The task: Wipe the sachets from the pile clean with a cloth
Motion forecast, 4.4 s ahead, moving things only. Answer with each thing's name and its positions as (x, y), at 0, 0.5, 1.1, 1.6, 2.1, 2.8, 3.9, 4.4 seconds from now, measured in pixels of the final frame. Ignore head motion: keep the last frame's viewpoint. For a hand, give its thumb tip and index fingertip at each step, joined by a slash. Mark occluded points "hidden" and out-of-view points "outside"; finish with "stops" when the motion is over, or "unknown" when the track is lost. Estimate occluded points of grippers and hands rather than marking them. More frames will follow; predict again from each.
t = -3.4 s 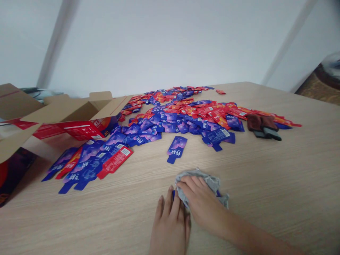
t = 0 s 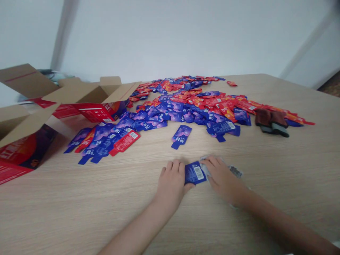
light grey rag: (220, 170) (156, 142) (215, 155) (329, 134) (310, 130) stops
maroon and grey cloth: (271, 121) (271, 121) (271, 121) (271, 121) (253, 134) (219, 159) (216, 164) (214, 171)
purple sachet: (194, 174) (128, 145) (131, 135) (132, 124) (131, 137) stops
purple sachet: (182, 135) (182, 135) (182, 135) (182, 135) (182, 130) (181, 154) (184, 156) (186, 163)
left hand: (191, 184)/(184, 169) (131, 147)/(124, 139) (132, 137)/(129, 130) (133, 127)/(128, 120) (180, 137)/(183, 127) (172, 175)/(176, 159) (175, 178)/(179, 162) (177, 184)/(181, 166)
right hand: (212, 173)/(200, 163) (145, 148)/(139, 141) (209, 160)/(199, 154) (313, 122)/(322, 122) unknown

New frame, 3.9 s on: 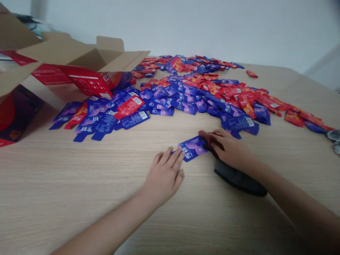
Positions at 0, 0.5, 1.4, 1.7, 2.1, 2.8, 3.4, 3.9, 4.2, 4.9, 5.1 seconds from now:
maroon and grey cloth: (233, 164) (227, 170) (218, 168) (238, 174) (220, 176) (223, 177) (213, 171) (220, 156) (227, 163) (238, 173) (220, 168)
purple sachet: (192, 148) (193, 156) (190, 159) (196, 155) (192, 150) (192, 149) (184, 162) (193, 157) (190, 156) (196, 157) (191, 158)
right hand: (213, 142)/(205, 134) (207, 154)/(200, 146) (201, 153)/(194, 146) (214, 155)/(208, 147) (201, 162)/(192, 152) (201, 164)/(192, 155) (194, 156)/(186, 151) (206, 150)/(195, 140) (210, 153)/(198, 147) (216, 151)/(209, 150) (203, 150)/(195, 147)

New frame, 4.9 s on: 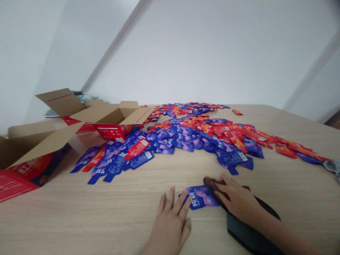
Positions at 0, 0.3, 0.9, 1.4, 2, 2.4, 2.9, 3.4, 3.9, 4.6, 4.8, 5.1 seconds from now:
maroon and grey cloth: (245, 216) (224, 209) (229, 215) (221, 217) (238, 221) (235, 215) (271, 240) (242, 233) (273, 245) (260, 223) (263, 222) (251, 223)
purple sachet: (201, 197) (196, 199) (194, 196) (196, 214) (200, 202) (201, 201) (209, 206) (200, 201) (207, 201) (205, 192) (205, 188) (202, 196)
left hand: (183, 220)/(194, 199) (188, 221)/(193, 200) (186, 220)/(193, 198) (187, 225)/(197, 209) (192, 228)/(196, 202) (193, 229)/(196, 202) (196, 230)/(196, 204) (197, 229)/(197, 203) (196, 228)/(198, 205) (195, 208)/(195, 198) (189, 197)/(190, 197) (191, 199)/(193, 204)
right hand: (218, 188)/(213, 188) (204, 188)/(197, 185) (207, 188)/(197, 181) (197, 199)/(190, 192) (211, 193)/(200, 182) (209, 185)/(205, 176) (232, 198)/(226, 199) (207, 205)/(206, 207) (228, 204)/(229, 209) (226, 188)/(224, 190) (230, 185)/(225, 179) (219, 200)/(208, 185)

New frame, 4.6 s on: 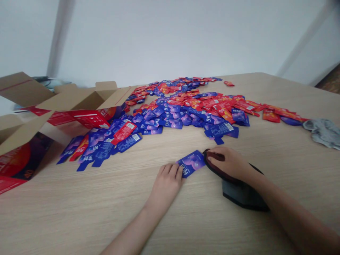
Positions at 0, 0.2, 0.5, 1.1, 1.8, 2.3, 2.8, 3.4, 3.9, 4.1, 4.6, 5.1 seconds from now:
maroon and grey cloth: (237, 181) (239, 180) (228, 183) (238, 195) (225, 180) (223, 184) (247, 191) (249, 200) (250, 201) (241, 197) (239, 188) (223, 189)
purple sachet: (191, 164) (191, 160) (188, 167) (193, 171) (193, 175) (194, 177) (199, 174) (199, 172) (199, 171) (198, 172) (196, 173) (190, 179)
left hand: (182, 178)/(182, 170) (175, 169)/(177, 169) (178, 171)/(180, 174) (178, 189)/(183, 177) (181, 203)/(187, 180) (189, 208)/(188, 181) (186, 202)/(188, 180) stops
right hand: (210, 158)/(208, 160) (213, 154)/(210, 150) (202, 168)/(193, 157) (205, 173)/(198, 168) (200, 165)/(199, 169) (199, 166)/(195, 163) (216, 166)/(212, 166) (214, 181)/(205, 180) (215, 179)/(209, 179) (212, 172)/(204, 170) (210, 169)/(208, 166) (195, 172)/(192, 171)

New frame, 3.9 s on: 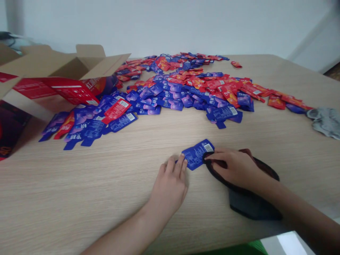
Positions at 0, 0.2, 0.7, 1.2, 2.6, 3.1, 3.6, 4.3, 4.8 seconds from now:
maroon and grey cloth: (247, 183) (240, 180) (237, 171) (222, 172) (224, 154) (242, 156) (238, 156) (240, 157) (200, 146)
purple sachet: (198, 154) (196, 155) (194, 156) (188, 162) (108, 116) (111, 121) stops
purple sachet: hidden hidden hidden hidden hidden hidden hidden (192, 120) (175, 144)
left hand: (184, 179)/(186, 161) (184, 180)/(186, 161) (184, 181)/(186, 161) (183, 181)/(185, 163) (123, 117)/(116, 121) (208, 108)/(214, 100) (213, 107)/(218, 95) (172, 122)/(181, 119) (164, 171)/(167, 156)
right hand: (214, 162)/(206, 162) (212, 155)/(204, 153) (209, 153)/(206, 150) (193, 155)/(190, 153) (200, 134)/(197, 136) (215, 135)/(211, 138) (212, 135)/(208, 136) (213, 135)/(208, 133) (192, 127)/(188, 119)

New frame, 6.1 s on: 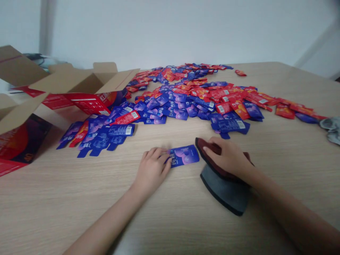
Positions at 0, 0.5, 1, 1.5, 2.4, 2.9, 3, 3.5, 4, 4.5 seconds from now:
maroon and grey cloth: (224, 174) (214, 148) (211, 148) (222, 156) (215, 170) (265, 219) (266, 223) (219, 190) (237, 218) (225, 210)
left hand: (171, 159)/(173, 156) (177, 172)/(173, 157) (178, 175)/(176, 160) (179, 175)/(178, 159) (209, 170)/(208, 158) (211, 186)/(202, 188) (198, 161)/(193, 160) (197, 148)/(201, 145) (182, 227)/(196, 226) (172, 199)/(173, 191)
right hand: (205, 148)/(208, 150) (211, 156)/(213, 155) (200, 156)/(202, 142) (204, 146)/(203, 139) (244, 148)/(209, 146) (303, 172)/(269, 155) (285, 163)/(260, 153) (232, 146)/(234, 136) (289, 199)/(275, 197) (272, 189)/(263, 178)

